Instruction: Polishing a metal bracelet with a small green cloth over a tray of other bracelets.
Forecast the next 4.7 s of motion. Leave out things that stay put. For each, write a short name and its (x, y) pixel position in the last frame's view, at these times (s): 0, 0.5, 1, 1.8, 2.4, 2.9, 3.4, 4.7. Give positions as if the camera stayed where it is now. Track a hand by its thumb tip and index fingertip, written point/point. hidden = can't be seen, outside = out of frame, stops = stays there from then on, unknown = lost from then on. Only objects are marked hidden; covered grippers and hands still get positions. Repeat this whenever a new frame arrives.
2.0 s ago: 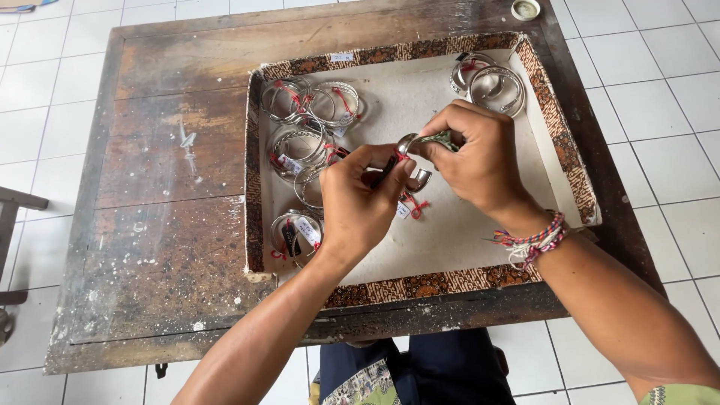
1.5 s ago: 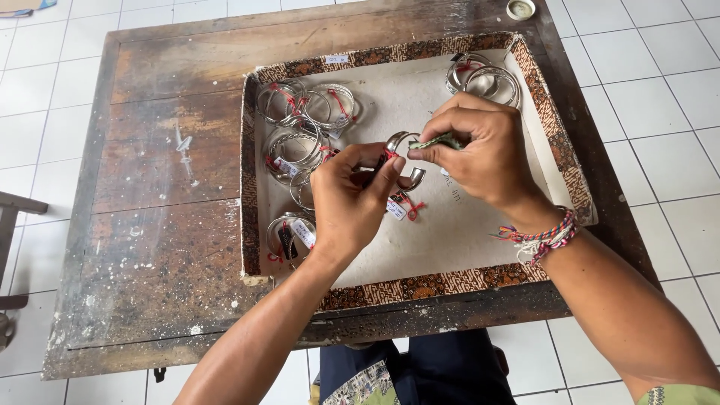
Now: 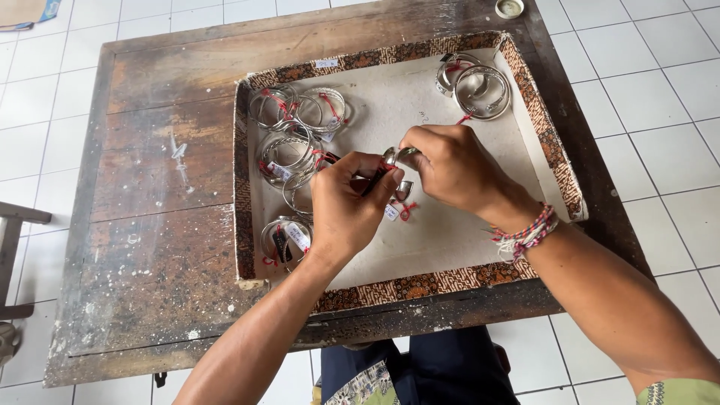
small green polishing cloth: (405, 152) (390, 148) (409, 139) (400, 158) (414, 151) (401, 164) (435, 116) (399, 144)
wide smooth silver cuff bracelet: (396, 172) (398, 174) (387, 156) (384, 162) (395, 163) (386, 162) (383, 136) (388, 122)
left hand: (401, 172)/(391, 169) (399, 175)/(390, 170) (385, 163)/(380, 153) (395, 172)/(391, 159) (393, 174)/(394, 158) (388, 179)/(394, 169) (362, 156)/(361, 138) (375, 147)/(364, 120)
right hand: (410, 151)/(414, 159) (411, 144)/(423, 159) (402, 143)/(403, 141) (396, 161)/(399, 141) (406, 155)/(404, 146) (398, 173)/(405, 156) (433, 122)/(436, 110) (401, 149)/(403, 139)

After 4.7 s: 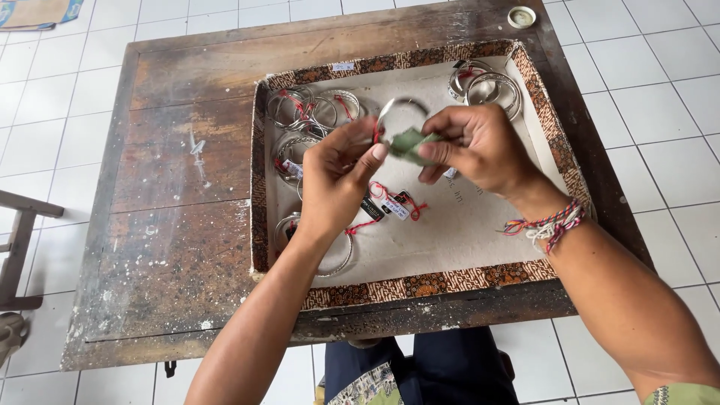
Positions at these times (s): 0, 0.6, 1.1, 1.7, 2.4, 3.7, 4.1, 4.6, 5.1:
small green polishing cloth: (412, 145) (491, 76) (495, 74) (429, 111) (430, 136) (403, 139) (429, 150) (414, 156) (401, 149)
wide smooth silver cuff bracelet: (402, 124) (475, 91) (478, 89) hidden hidden hidden hidden hidden hidden
patterned silver cuff bracelet: hidden hidden hidden (332, 151) (417, 155) (414, 161) (407, 169) (398, 166) (399, 170)
left hand: (389, 147)/(379, 122) (350, 135)/(349, 126) (345, 185)/(337, 184) (321, 147)/(333, 137) (423, 190)/(400, 160) (407, 180)/(403, 197) (396, 176)/(391, 196) (391, 166)/(387, 191) (398, 165)/(396, 192)
right hand: (414, 150)/(415, 140) (495, 78)/(495, 86) (503, 77)/(523, 66) (439, 117)/(451, 106) (433, 131)/(431, 132) (417, 145)/(403, 133) (411, 173)/(406, 148) (406, 166)/(411, 156) (404, 147)/(406, 142)

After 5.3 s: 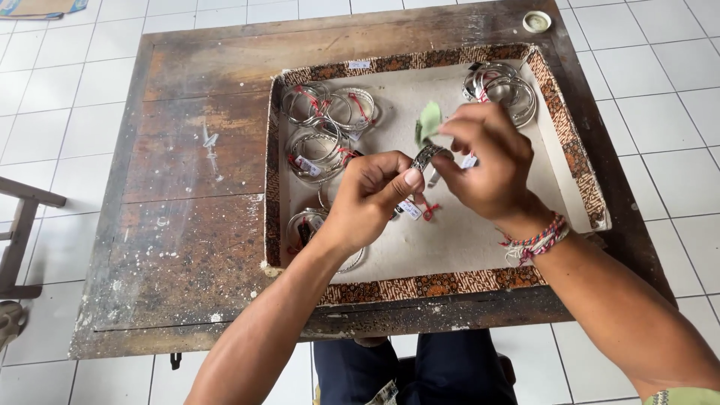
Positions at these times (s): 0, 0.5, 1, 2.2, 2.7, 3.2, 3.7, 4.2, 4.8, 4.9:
small green polishing cloth: (429, 123) (438, 140) (421, 159) (421, 147) (442, 153) (440, 143) (411, 145) (413, 151) (437, 151) (412, 153)
left hand: (422, 172)/(416, 198) (409, 160)/(407, 183) (421, 166)/(420, 194) (437, 173)/(434, 187) (419, 166)/(415, 186) (418, 157)/(416, 182) (429, 170)/(425, 189) (428, 164)/(426, 190) (425, 162)/(424, 191) (424, 158)/(422, 194)
right hand: (433, 136)/(441, 131) (436, 134)/(456, 149) (428, 151)/(428, 153) (421, 152)/(432, 153) (416, 156)/(427, 164) (427, 142)/(440, 135) (415, 155)/(436, 160) (428, 143)/(437, 156) (433, 141)/(440, 152) (431, 146)/(430, 164)

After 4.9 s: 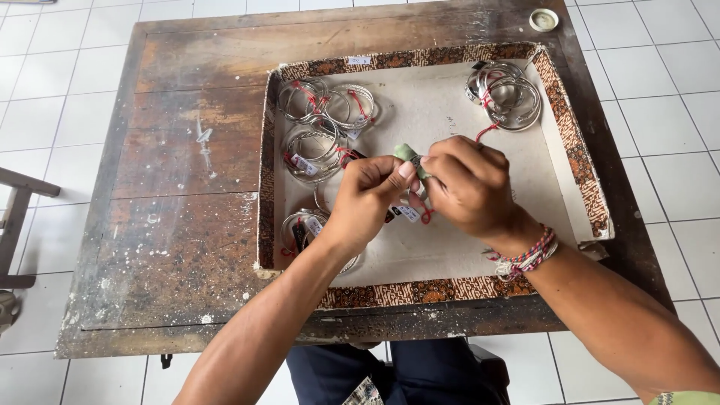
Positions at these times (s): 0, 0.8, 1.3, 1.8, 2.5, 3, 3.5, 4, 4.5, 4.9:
small green polishing cloth: (409, 156) (411, 144) (431, 145) (438, 150) (433, 163) (457, 170) (449, 182) (436, 183) (460, 184) (446, 178)
patterned silver cuff bracelet: (417, 177) (429, 158) (422, 159) (405, 144) (418, 177) (427, 178) (425, 187) (419, 184) (433, 177) (419, 175)
left hand: (421, 163)/(418, 199) (427, 182)/(422, 199) (421, 176)/(420, 199) (400, 158)/(407, 181) (425, 184)/(420, 205) (405, 178)/(408, 188) (416, 191)/(409, 199) (423, 188)/(421, 191) (396, 167)/(405, 199) (411, 182)/(410, 204)
right hand: (429, 149)/(427, 168) (416, 164)/(434, 164) (431, 142)/(440, 150) (425, 157)/(437, 155) (430, 167)/(428, 166) (449, 177)/(447, 180) (436, 186)/(437, 187) (420, 188)/(429, 190) (459, 177)/(452, 187) (438, 171)/(448, 190)

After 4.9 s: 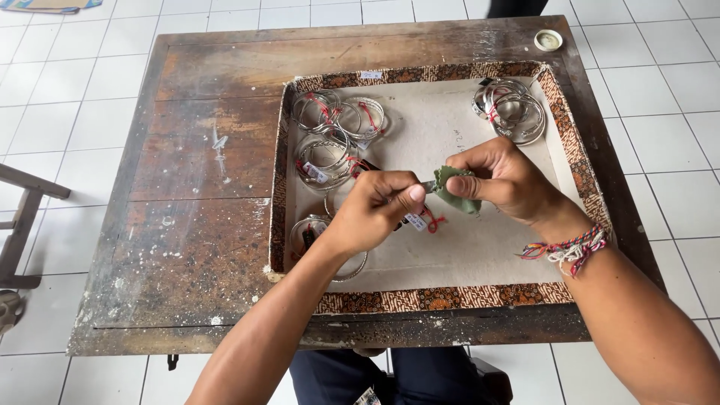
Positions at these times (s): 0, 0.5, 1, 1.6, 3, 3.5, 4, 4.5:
small green polishing cloth: (454, 189) (445, 209) (492, 123) (448, 187) (456, 182) (459, 206) (463, 201) (448, 219)
patterned silver cuff bracelet: (429, 186) (440, 205) (425, 174) (418, 192) (407, 185) (412, 191) (420, 190) (417, 197)
left hand: (420, 192)/(419, 214) (445, 221)/(437, 237) (409, 181)/(405, 207) (406, 186)/(402, 213) (384, 178)/(396, 205) (390, 181)/(404, 208) (403, 187)/(412, 213) (398, 193)/(401, 216)
right hand: (447, 182)/(457, 201) (432, 204)/(444, 217) (502, 117)/(491, 119) (447, 191)/(443, 193) (457, 182)/(436, 169) (457, 201)/(443, 197) (465, 187)/(443, 164) (462, 199)/(442, 209)

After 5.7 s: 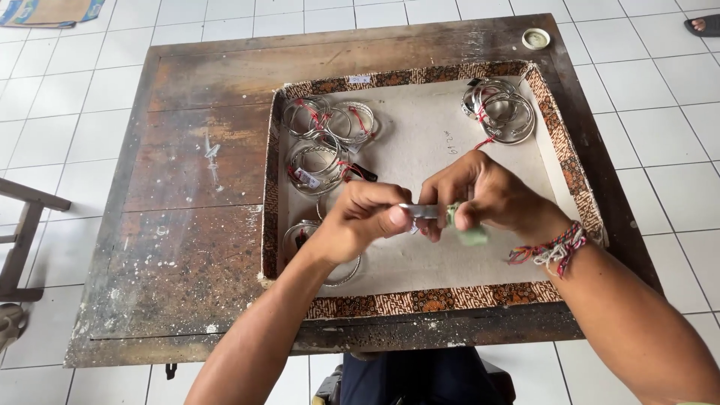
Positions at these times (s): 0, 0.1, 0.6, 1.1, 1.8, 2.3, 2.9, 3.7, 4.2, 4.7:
small green polishing cloth: (468, 227) (464, 222) (447, 205) (447, 219) (446, 208) (424, 190) (427, 156) (424, 154) (434, 156) (419, 157)
patterned silver cuff bracelet: (421, 211) (419, 208) (411, 195) (414, 202) (417, 195) (415, 164) (428, 182) (416, 178) (421, 183) (422, 182)
left hand: (404, 210)/(405, 228) (409, 213)/(409, 229) (392, 198)/(396, 220) (401, 207)/(401, 226) (401, 203)/(399, 226) (395, 181)/(402, 187) (420, 194)/(420, 209) (415, 183)/(418, 204) (419, 186)/(426, 211) (418, 189)/(425, 208)
right hand: (458, 220)/(444, 226) (456, 221)/(443, 229) (453, 192)/(431, 193) (446, 198)/(437, 213) (450, 192)/(437, 202) (417, 185)/(429, 174) (430, 147)/(445, 150) (431, 152)/(437, 147) (454, 144)/(440, 154) (410, 156)/(434, 169)

